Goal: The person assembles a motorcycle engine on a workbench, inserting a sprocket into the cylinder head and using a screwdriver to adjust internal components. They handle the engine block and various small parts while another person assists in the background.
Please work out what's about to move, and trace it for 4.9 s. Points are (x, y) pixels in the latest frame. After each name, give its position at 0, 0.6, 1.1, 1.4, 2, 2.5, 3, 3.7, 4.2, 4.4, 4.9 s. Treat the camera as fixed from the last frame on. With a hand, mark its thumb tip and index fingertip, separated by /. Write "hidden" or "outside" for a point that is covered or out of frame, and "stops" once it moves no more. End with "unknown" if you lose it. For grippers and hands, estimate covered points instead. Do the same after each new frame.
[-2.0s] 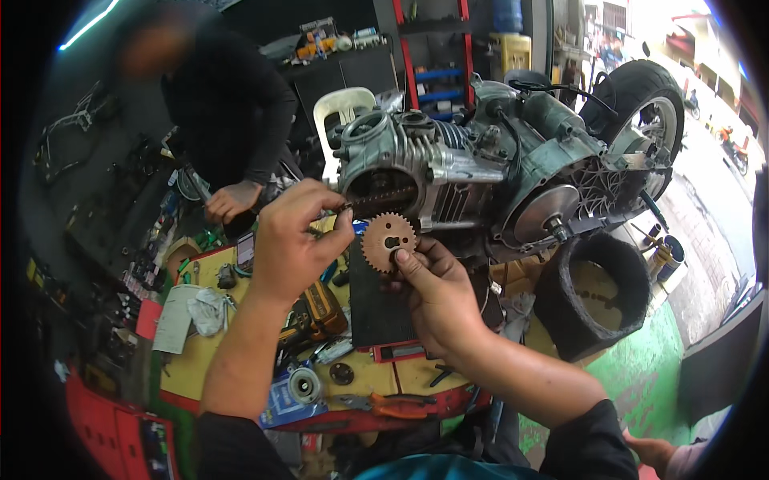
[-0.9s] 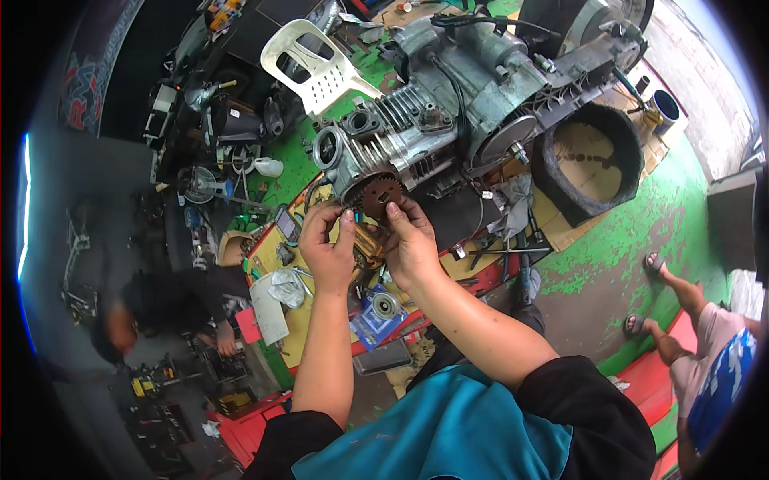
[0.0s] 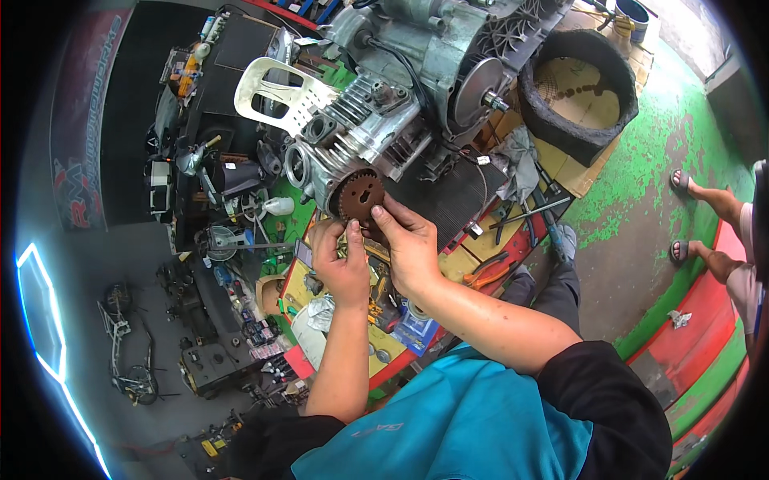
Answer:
brown toothed cam sprocket: (361, 197) (355, 190) (349, 187) (350, 189) (348, 188) (349, 189) (351, 187) (354, 186) (357, 181) (358, 184) hidden
left hand: (356, 223)/(352, 229) (349, 216)/(354, 224) (345, 213)/(350, 219) (355, 202)/(357, 220) (345, 207)/(333, 226) (344, 187)/(306, 138) (343, 183)/(312, 138) (347, 178)/(313, 144) (352, 178)/(321, 139) (353, 180)/(321, 140) (381, 165)/(336, 137)
right hand: (376, 208)/(374, 190) (376, 200)/(372, 190) (368, 195)/(364, 181) (367, 198)/(364, 193) (361, 195)/(351, 202) (358, 195)/(354, 205) (400, 209)/(398, 222) (465, 290)/(464, 276) (476, 296)/(470, 280) (448, 306)/(440, 293) (439, 316)/(430, 303)

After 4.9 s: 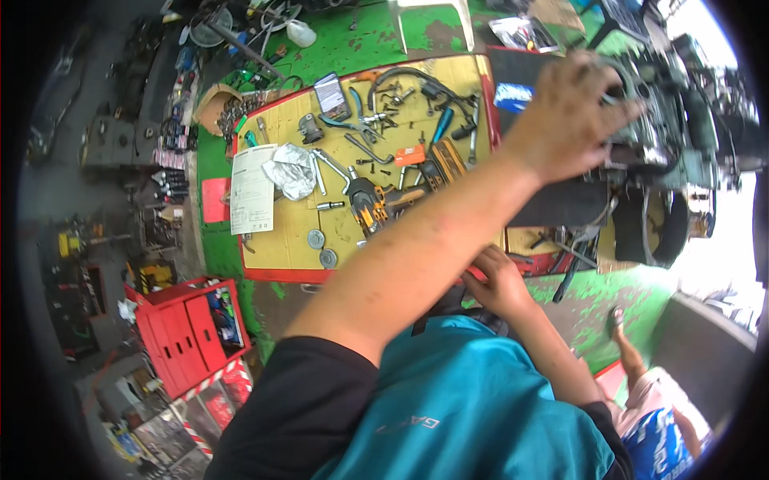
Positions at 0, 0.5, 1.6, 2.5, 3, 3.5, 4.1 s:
brown toothed cam sprocket: hidden hidden hidden (568, 112) (580, 127) (590, 134) hidden
left hand: (605, 143)/(643, 113) (614, 155)/(649, 116) (615, 147)/(642, 110) (563, 90)/(596, 62) (573, 112)/(608, 79) (588, 124)/(621, 91) (599, 138)/(632, 107)
right hand: (462, 274)/(463, 255) (492, 273)/(491, 254) (529, 273)/(534, 241) (546, 387)/(560, 379) (564, 366)/(578, 354) (546, 314)/(555, 292) (442, 271)/(438, 251)

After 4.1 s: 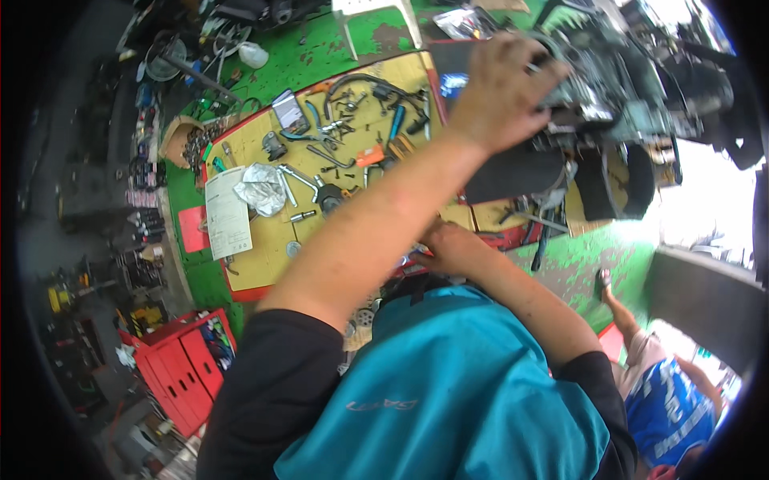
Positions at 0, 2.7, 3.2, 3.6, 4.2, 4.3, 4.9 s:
brown toothed cam sprocket: hidden (542, 112) (529, 105) (517, 98) (517, 95) (522, 97) (512, 89)
thin screwdriver: hidden hidden (562, 213) (501, 221) (519, 135) (521, 136) hidden
left hand: (543, 109)/(567, 74) (526, 101)/(554, 66) (517, 91)/(544, 56) (509, 83)/(537, 47) (512, 84)/(535, 49) (516, 86)/(539, 60) (501, 98)/(516, 84)
right hand: (417, 258)/(411, 240) (462, 140)/(472, 138) (558, 221)/(561, 217) (493, 246)/(500, 227) (517, 152)/(515, 123) (522, 155)/(516, 124) (544, 146)/(523, 137)

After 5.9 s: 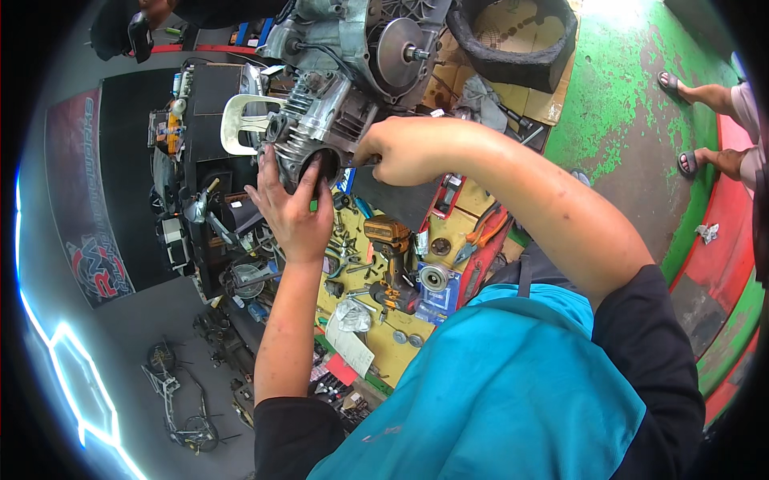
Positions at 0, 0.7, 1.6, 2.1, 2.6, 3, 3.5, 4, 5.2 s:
brown toothed cam sprocket: (318, 169) (319, 170) (320, 169) (320, 169) (321, 174) (322, 175) (321, 173) (296, 152) (292, 154)
thin screwdriver: (358, 164) (361, 175) (359, 175) (353, 177) (361, 182) (371, 183) (379, 156) (348, 129) (339, 138)
left hand: (320, 184)/(316, 160) (321, 182)/(313, 159) (315, 183)/(308, 168) (314, 175)/(306, 173) (314, 175)/(264, 160) (319, 175)/(268, 161) (321, 168)/(266, 167) (300, 154)/(255, 162) (288, 157)/(249, 168)
right hand: (386, 173)/(364, 167) (361, 185)/(353, 163) (356, 187)/(346, 164) (357, 190)/(346, 167) (362, 196)/(352, 174) (368, 192)/(358, 169) (405, 173)/(362, 147) (371, 135)/(326, 129) (362, 146)/(318, 132)

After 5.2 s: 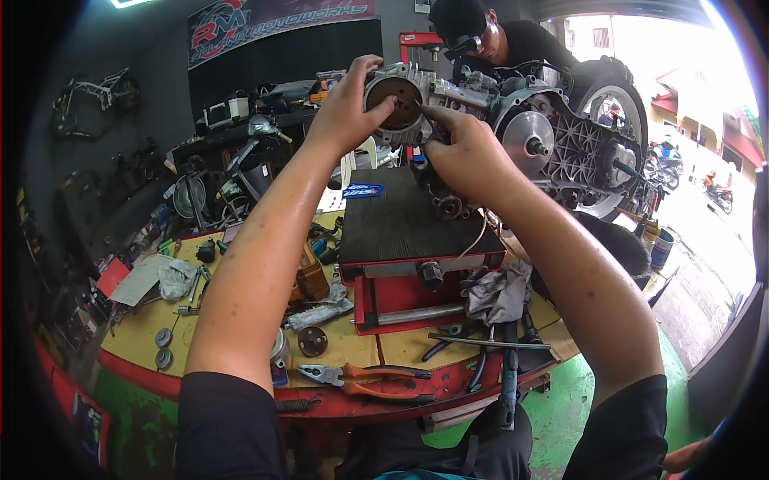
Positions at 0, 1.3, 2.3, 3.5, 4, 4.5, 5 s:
thin screwdriver: (433, 126) (394, 150) (404, 143) (415, 129) (414, 128) (412, 127) (430, 126)
left hand: (392, 98)/(380, 64) (393, 105)/(395, 90) (392, 118)/(400, 89) (397, 116)/(395, 86) stops
right hand: (436, 145)/(428, 112) (394, 129)/(400, 120) (416, 149)/(412, 138) (431, 143)/(421, 137) (435, 139)/(421, 135) (431, 140)/(417, 137) (450, 136)/(437, 128)

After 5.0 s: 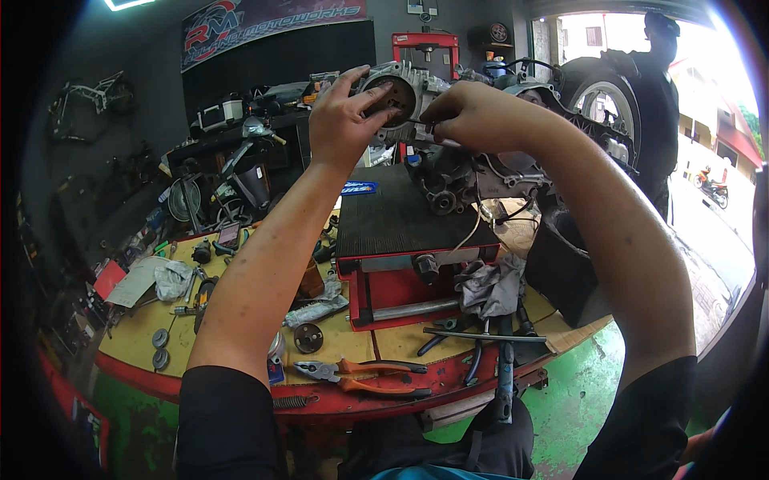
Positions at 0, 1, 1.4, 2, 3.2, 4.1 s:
thin screwdriver: (421, 122) (416, 120) (419, 118) (404, 124) (385, 103) (390, 83)
left hand: (390, 112)/(387, 84) (394, 110)/(392, 84) (389, 113)/(390, 83) (389, 120)/(387, 84) (384, 106)/(362, 76) (392, 104)/(370, 64)
right hand: (440, 132)/(428, 124) (438, 122)/(424, 123) (448, 120)/(435, 116) (426, 126)/(411, 116) (407, 115)/(398, 106) (411, 90)/(409, 86)

